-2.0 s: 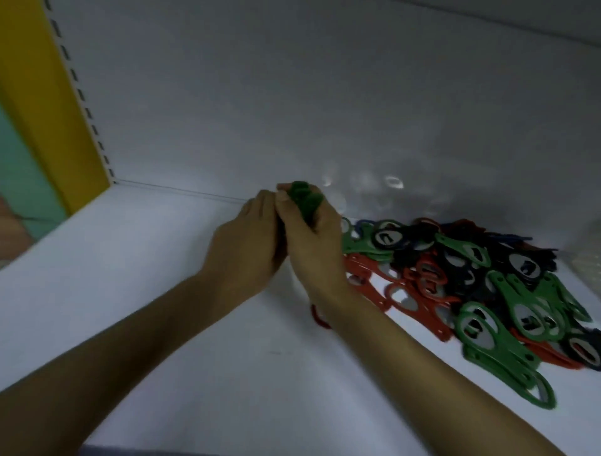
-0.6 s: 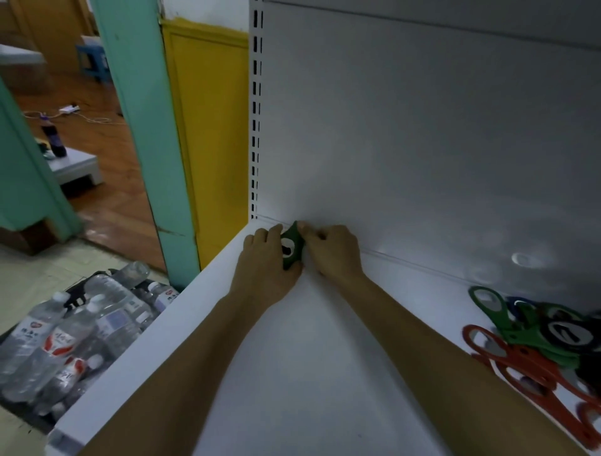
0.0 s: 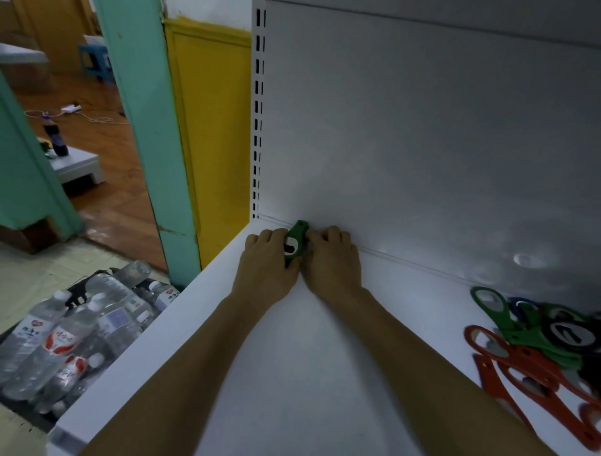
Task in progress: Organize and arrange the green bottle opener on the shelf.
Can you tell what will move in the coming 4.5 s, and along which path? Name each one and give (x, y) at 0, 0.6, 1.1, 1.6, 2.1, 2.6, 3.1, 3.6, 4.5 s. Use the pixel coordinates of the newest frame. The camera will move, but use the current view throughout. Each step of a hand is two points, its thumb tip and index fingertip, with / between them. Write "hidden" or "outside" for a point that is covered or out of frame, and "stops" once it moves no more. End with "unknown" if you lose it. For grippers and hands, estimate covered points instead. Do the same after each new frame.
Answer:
stack of green bottle openers: hidden hidden hidden hidden (472, 271) (469, 285) (463, 282) (497, 295) outside
left hand: (297, 252)/(287, 231) (362, 283)/(361, 232) (535, 353)/(537, 323) (524, 344)/(515, 303) (487, 302)/(480, 271) (472, 291)/(483, 280) (469, 288)/(480, 288) (510, 298)/(516, 303) outside
right hand: (310, 248)/(307, 233) (385, 288)/(377, 271) (562, 363)/(547, 317) (577, 331)/(559, 320) (521, 310)/(517, 314) (523, 330)/(534, 315) (499, 314)/(505, 313) (560, 355)/(560, 354) outside

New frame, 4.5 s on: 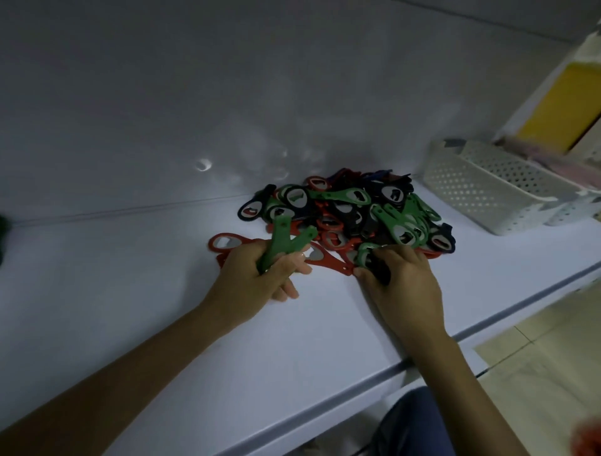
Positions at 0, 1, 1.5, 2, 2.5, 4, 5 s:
stack of green bottle openers: (282, 246) (259, 240) (255, 233) (249, 235) (254, 232) (129, 215) (10, 245)
left hand: (297, 252)/(306, 261) (257, 209)/(277, 238) (283, 229)/(289, 235) (265, 212)/(273, 231) (273, 223)/(289, 209) (68, 207)/(127, 202) outside
right hand: (359, 269)/(373, 256) (359, 255)/(361, 261) (282, 257)/(276, 254) (348, 267)/(342, 257) (293, 177)/(280, 179) (107, 172)/(91, 199) (2, 251)/outside

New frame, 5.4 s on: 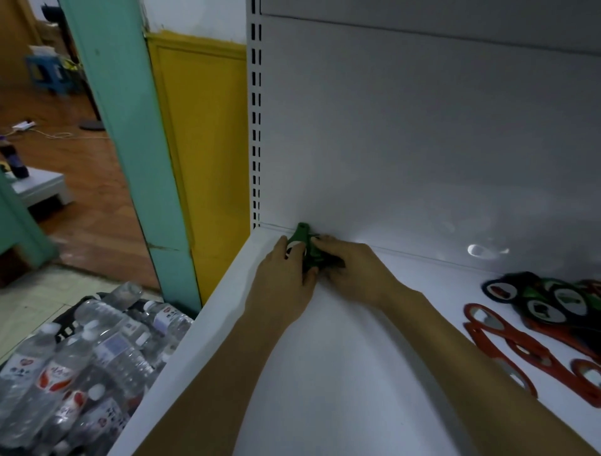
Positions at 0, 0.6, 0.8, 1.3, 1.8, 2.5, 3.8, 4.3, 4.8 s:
left hand: (314, 263)/(304, 242) (319, 266)/(303, 240) (321, 265)/(303, 243) (313, 268)/(302, 242) (306, 262)/(301, 243) (548, 353)/(556, 307) outside outside outside
right hand: (324, 268)/(309, 239) (337, 263)/(333, 249) (332, 266)/(326, 259) (344, 267)/(334, 254) (322, 267)/(329, 264) (566, 350)/(552, 328) outside outside outside

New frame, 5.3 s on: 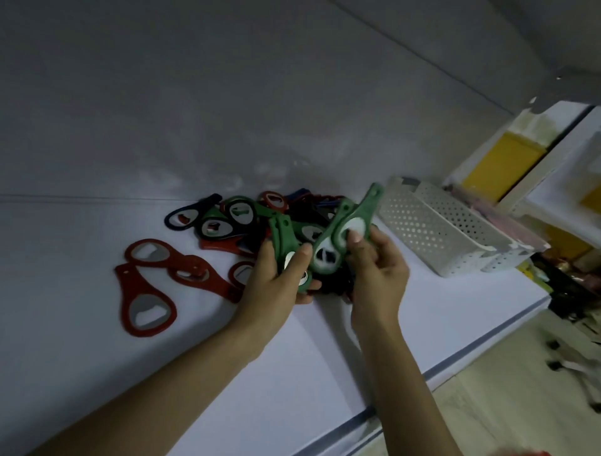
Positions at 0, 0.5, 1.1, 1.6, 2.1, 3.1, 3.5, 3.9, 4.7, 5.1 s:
stack of green bottle openers: (290, 252) (293, 251) (309, 256) (272, 244) (261, 262) outside outside outside outside outside
left hand: (309, 247)/(305, 239) (315, 259)/(310, 234) (325, 273)/(324, 267) (305, 236)/(301, 231) (266, 291)/(262, 260) outside outside outside outside (195, 249)/(191, 202)
right hand: (351, 235)/(354, 229) (315, 260)/(301, 247) (376, 247)/(375, 253) (290, 284)/(273, 268) (244, 250)/(236, 278) outside outside outside outside (221, 254)/(208, 250)

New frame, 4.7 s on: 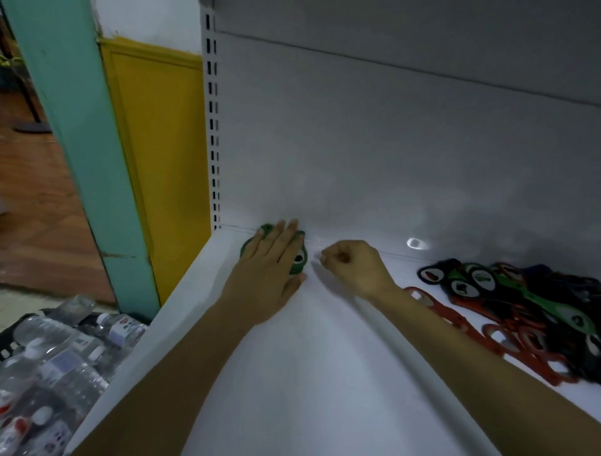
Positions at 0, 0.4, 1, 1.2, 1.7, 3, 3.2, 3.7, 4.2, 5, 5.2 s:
stack of green bottle openers: hidden hidden (487, 268) (498, 256) (444, 266) (427, 265) (432, 266) (437, 268) (453, 267) (500, 317) (497, 312)
left hand: (306, 269)/(299, 227) (485, 306)/(477, 268) (483, 307)/(479, 280) (474, 307)/(471, 259) (450, 273)/(451, 270) (446, 265)/(443, 271) (426, 264)/(446, 270) (432, 260)/(450, 264) (463, 265)/(463, 253) (512, 324)/(522, 314) (503, 306)/(526, 315)
right hand: (323, 257)/(321, 261) (489, 313)/(477, 307) (489, 279)/(493, 278) (506, 264)/(498, 263) (459, 254)/(468, 273) (460, 288)/(439, 279) (460, 290)/(445, 283) (482, 253)/(485, 252) (533, 309)/(530, 290) outside outside

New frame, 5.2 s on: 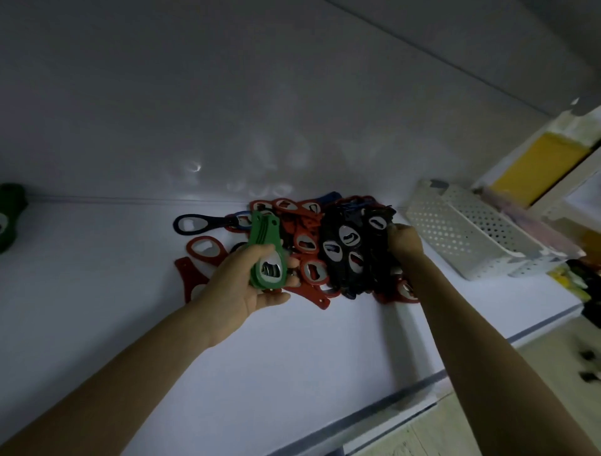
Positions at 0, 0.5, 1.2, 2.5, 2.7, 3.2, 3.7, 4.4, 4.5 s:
stack of green bottle openers: (267, 251) (263, 250) (261, 246) (261, 255) (257, 250) (255, 249) (266, 249) (83, 256) (87, 251)
pile of mixed-color bottle openers: (329, 244) (329, 244) (329, 244) (329, 244) (331, 247) (335, 247) (341, 250) stops
left hand: (272, 244)/(291, 248) (262, 236)/(285, 240) (264, 230)/(283, 228) (273, 248)/(282, 242) (268, 248)/(274, 237) (275, 253)/(281, 238) (264, 281)/(279, 266) (50, 232)/(89, 216) (34, 229)/(88, 216)
right hand: (387, 230)/(382, 242) (379, 241)/(377, 225) (291, 233)/(293, 224) (295, 242)/(284, 236) (332, 231)/(336, 213) (356, 231)/(360, 226) (244, 242)/(236, 246) (21, 200)/(19, 221) (45, 190)/(31, 206)

